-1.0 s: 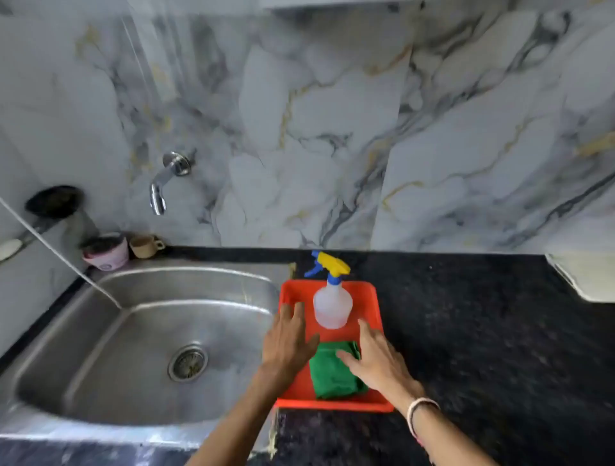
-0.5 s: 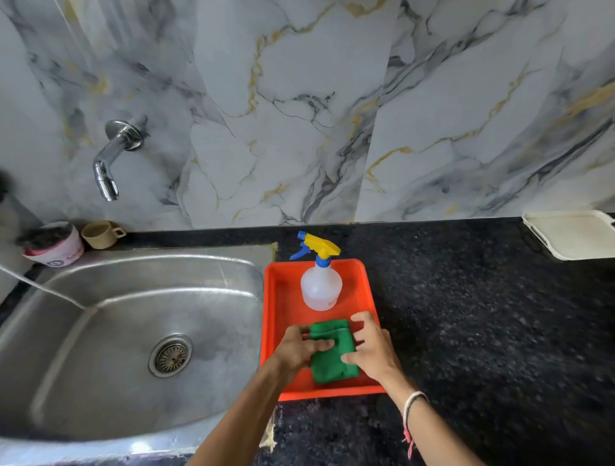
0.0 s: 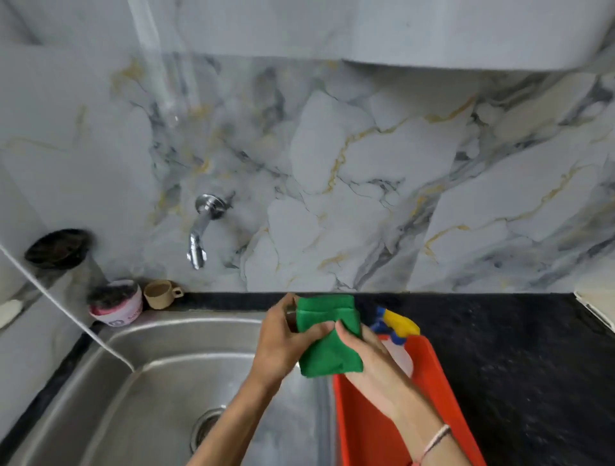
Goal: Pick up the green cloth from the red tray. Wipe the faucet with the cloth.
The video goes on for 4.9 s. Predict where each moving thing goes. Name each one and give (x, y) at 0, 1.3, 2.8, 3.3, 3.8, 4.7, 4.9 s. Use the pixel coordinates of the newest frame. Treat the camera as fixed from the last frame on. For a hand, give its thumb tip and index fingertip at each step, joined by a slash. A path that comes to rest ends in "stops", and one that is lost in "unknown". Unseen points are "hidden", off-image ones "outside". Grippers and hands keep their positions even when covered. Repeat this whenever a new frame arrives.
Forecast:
folded green cloth: (329, 335) (225, 234) (182, 223) (187, 303) (193, 228) (170, 220) (176, 235)
left hand: (333, 325)/(319, 313) (168, 155)/(152, 122) (167, 156)/(151, 128) stops
right hand: (332, 323)/(316, 315) (226, 245)/(226, 232) (164, 245)/(191, 220) (180, 309)/(187, 303) (217, 204)/(191, 218) (146, 227)/(190, 197) (167, 258)/(187, 216)

